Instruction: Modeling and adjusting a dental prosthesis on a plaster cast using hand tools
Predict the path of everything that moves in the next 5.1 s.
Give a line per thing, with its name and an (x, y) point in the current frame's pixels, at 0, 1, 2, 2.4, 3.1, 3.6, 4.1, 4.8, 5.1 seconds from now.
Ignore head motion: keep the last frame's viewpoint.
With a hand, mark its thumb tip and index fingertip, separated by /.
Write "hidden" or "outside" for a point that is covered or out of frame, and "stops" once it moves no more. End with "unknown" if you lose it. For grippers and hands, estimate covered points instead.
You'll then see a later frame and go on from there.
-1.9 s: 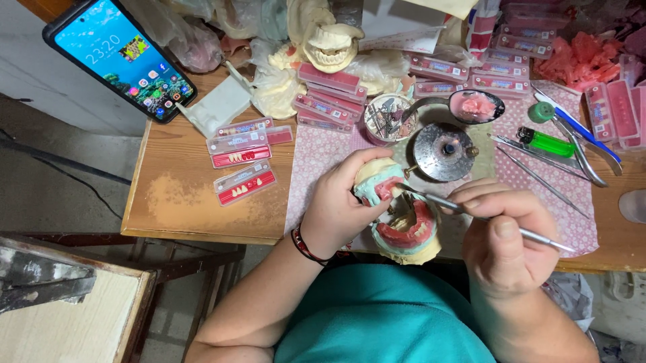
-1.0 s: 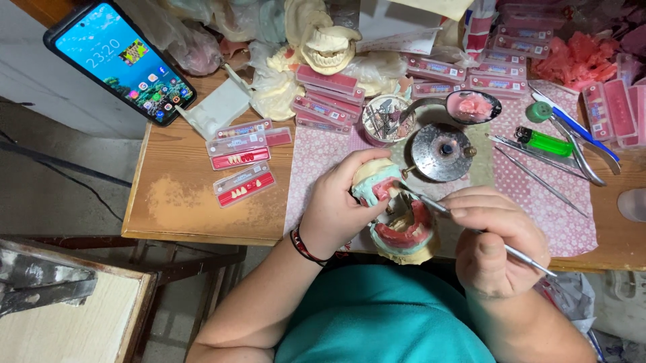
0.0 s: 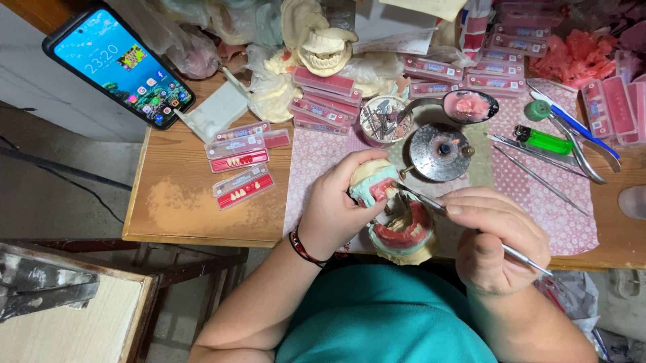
plaster dental cast with wax prosthesis on hinged articulator: (391, 210) (389, 211) (382, 210) (382, 214) (380, 215) stops
short pointed metal wax carver: (472, 229) (577, 151) (536, 190) (505, 194) stops
long thin metal wax spatula: (541, 179) (541, 179) (541, 179) (547, 178) (521, 237) (456, 261) (444, 261) (468, 263) (479, 261)
right hand: (487, 240)/(452, 214) (554, 145)/(539, 141) (519, 184)/(514, 179) (561, 208)/(559, 190) (422, 207)/(445, 206) (395, 216)/(416, 224) (390, 219)/(418, 229) (398, 221)/(419, 234) (402, 220)/(423, 232)

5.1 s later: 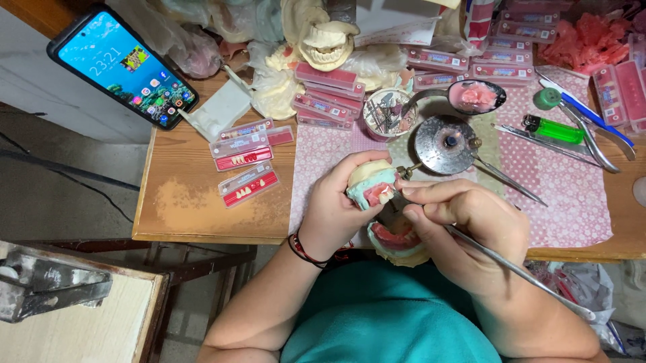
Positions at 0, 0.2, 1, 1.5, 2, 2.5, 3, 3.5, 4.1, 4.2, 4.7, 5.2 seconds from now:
plaster dental cast with wax prosthesis on hinged articulator: (386, 210) (385, 210) (385, 213) (386, 214) (386, 214) (385, 214) (385, 214) (386, 214) (393, 214) (394, 213) (396, 213) (405, 213)
long thin metal wax spatula: (495, 255) (494, 254) (504, 189) (509, 195) (515, 189) (516, 193) (515, 191) (507, 190) (600, 74) (600, 68) (608, 52) (634, 110)
left hand: (388, 201)/(386, 158) (387, 201)/(386, 159) (375, 200)/(383, 160) (378, 203)/(384, 162) (383, 202)/(384, 162) (377, 202)/(383, 161) (376, 203)/(384, 161) (374, 206)/(384, 162) (380, 204)/(392, 162) (382, 204)/(393, 162) (384, 204)/(394, 163) (394, 201)/(398, 164)
right hand: (412, 214)/(433, 226) (409, 213)/(432, 226) (422, 194)/(449, 185) (421, 198)/(448, 196) (427, 199)/(454, 193) (421, 199)/(445, 198) (418, 197)/(444, 195) (417, 193)/(442, 192) (518, 84)/(558, 79) (513, 81)/(551, 77) (534, 69)/(564, 73) (579, 103)/(604, 102)

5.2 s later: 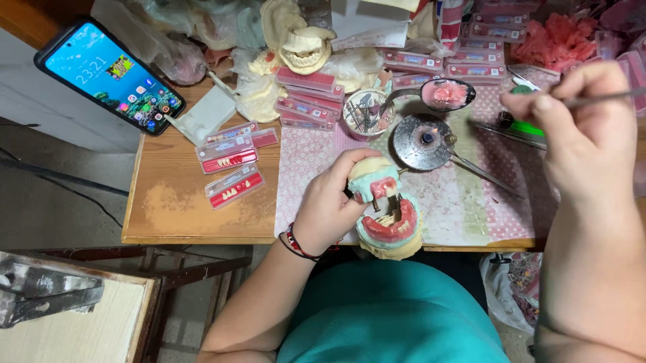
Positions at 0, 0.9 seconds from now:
long thin metal wax spatula: (591, 99) (526, 167)
right hand: (541, 93)/(563, 92) (474, 201)/(482, 165)

